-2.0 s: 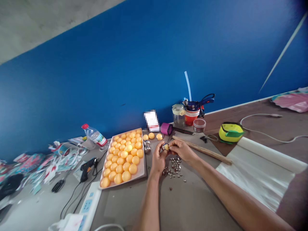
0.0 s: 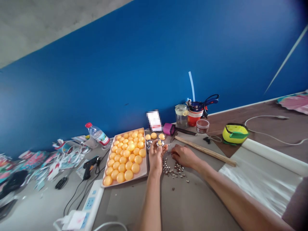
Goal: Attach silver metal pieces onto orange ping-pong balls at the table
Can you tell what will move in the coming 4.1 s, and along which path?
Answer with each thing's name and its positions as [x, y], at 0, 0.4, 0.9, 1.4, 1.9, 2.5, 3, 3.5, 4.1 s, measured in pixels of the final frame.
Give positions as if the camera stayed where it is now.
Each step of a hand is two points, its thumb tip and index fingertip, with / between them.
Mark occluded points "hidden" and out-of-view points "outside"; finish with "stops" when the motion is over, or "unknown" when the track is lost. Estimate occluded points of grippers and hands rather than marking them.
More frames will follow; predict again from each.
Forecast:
orange ball with silver studs: [160, 144] [160, 143] [161, 143] [165, 144] [167, 146] [164, 144] [162, 144] [162, 144] [166, 145]
left hand: [162, 145]/[158, 141] [162, 145]/[158, 141] [163, 145]/[159, 140] [167, 147]/[164, 141] [170, 149]/[166, 142] [165, 146]/[161, 141] [163, 146]/[159, 141] [164, 145]/[160, 141] [168, 148]/[163, 142]

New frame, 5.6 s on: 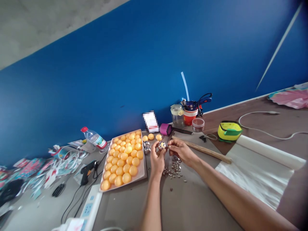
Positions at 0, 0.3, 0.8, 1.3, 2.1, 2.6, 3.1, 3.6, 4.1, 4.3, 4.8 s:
orange ball with silver studs: [162, 146] [162, 146] [160, 147] [156, 145] [153, 146] [153, 144] [155, 146] [158, 145] [160, 145] stops
left hand: [165, 148]/[159, 142] [165, 148]/[160, 142] [164, 148]/[159, 143] [158, 146]/[153, 141] [152, 145]/[150, 142] [151, 145]/[153, 144] [155, 146]/[153, 144] [161, 148]/[156, 142] [161, 147]/[158, 143] stops
right hand: [168, 146]/[169, 145] [168, 146]/[169, 147] [169, 150]/[160, 146] [168, 154]/[164, 148] [164, 161]/[165, 163] [164, 160]/[164, 163] [167, 149]/[168, 150] [167, 145]/[169, 147] [166, 147]/[167, 147] stops

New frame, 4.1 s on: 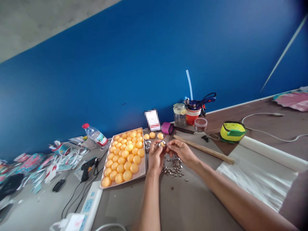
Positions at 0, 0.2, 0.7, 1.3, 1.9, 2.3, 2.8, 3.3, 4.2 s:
orange ball with silver studs: [162, 144] [163, 144] [163, 145] [163, 144] [164, 146] [159, 144] [158, 144] [157, 144] [166, 149]
left hand: [163, 146]/[159, 142] [164, 146]/[160, 142] [162, 145]/[160, 142] [162, 145]/[160, 142] [165, 146]/[162, 143] [159, 144]/[157, 143] [158, 144]/[155, 140] [156, 144]/[154, 140] [171, 150]/[171, 146]
right hand: [168, 146]/[168, 146] [167, 147]/[167, 147] [168, 147]/[167, 147] [167, 148]/[166, 148] [169, 148]/[169, 149] [169, 147]/[168, 147] [168, 155]/[167, 157] [171, 146]/[168, 146] [170, 145]/[168, 144]

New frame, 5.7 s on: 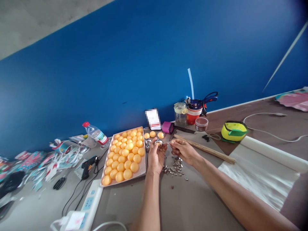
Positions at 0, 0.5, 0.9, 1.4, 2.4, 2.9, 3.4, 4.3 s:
orange ball with silver studs: [158, 143] [160, 142] [163, 144] [164, 144] [157, 146] [156, 147] [155, 148] [154, 151]
wooden-handled hammer: [204, 148] [204, 148] [204, 148] [204, 148] [202, 150] [190, 146] [185, 152] [177, 154]
left hand: [159, 143]/[156, 138] [161, 144]/[158, 138] [164, 145]/[161, 139] [167, 147]/[163, 141] [155, 145]/[155, 140] [154, 145]/[154, 143] unknown
right hand: [171, 142]/[173, 146] [169, 144]/[170, 145] [168, 145]/[167, 147] [170, 147]/[169, 148] [187, 143]/[186, 141] [176, 143]/[173, 143] [170, 147]/[170, 150] [169, 149]/[171, 150]

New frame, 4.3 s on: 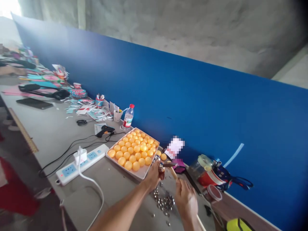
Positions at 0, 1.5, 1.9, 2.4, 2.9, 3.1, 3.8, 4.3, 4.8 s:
orange ball with silver studs: [162, 168] hidden [164, 171] [163, 173] [164, 171] [164, 171] [165, 168] [167, 170] [171, 172]
wooden-handled hammer: [182, 190] [178, 196] [185, 197] [179, 196] [187, 197] [185, 197] [190, 201] [193, 209] [199, 223]
right hand: [178, 180]/[176, 182] [176, 195]/[174, 190] [179, 196]/[178, 190] [178, 195]/[176, 193] [182, 195]/[179, 200] [180, 194]/[178, 199] [189, 197]/[188, 192] [188, 201]/[188, 196] [176, 193]/[175, 186]

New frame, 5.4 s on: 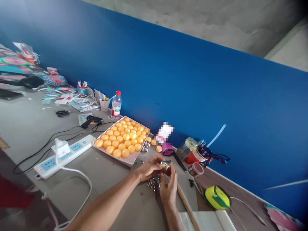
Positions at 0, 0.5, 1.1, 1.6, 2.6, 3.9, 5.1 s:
orange ball with silver studs: [165, 166] [165, 169] [171, 170] [168, 169] [168, 169] stops
left hand: [164, 167]/[164, 161] [167, 172]/[167, 165] [150, 157]/[155, 158] unknown
right hand: [164, 173]/[170, 164] [163, 172]/[167, 164] [168, 170]/[172, 165] [165, 170]/[170, 164] [166, 170]/[169, 165] [177, 171]/[166, 168] [173, 171]/[171, 165]

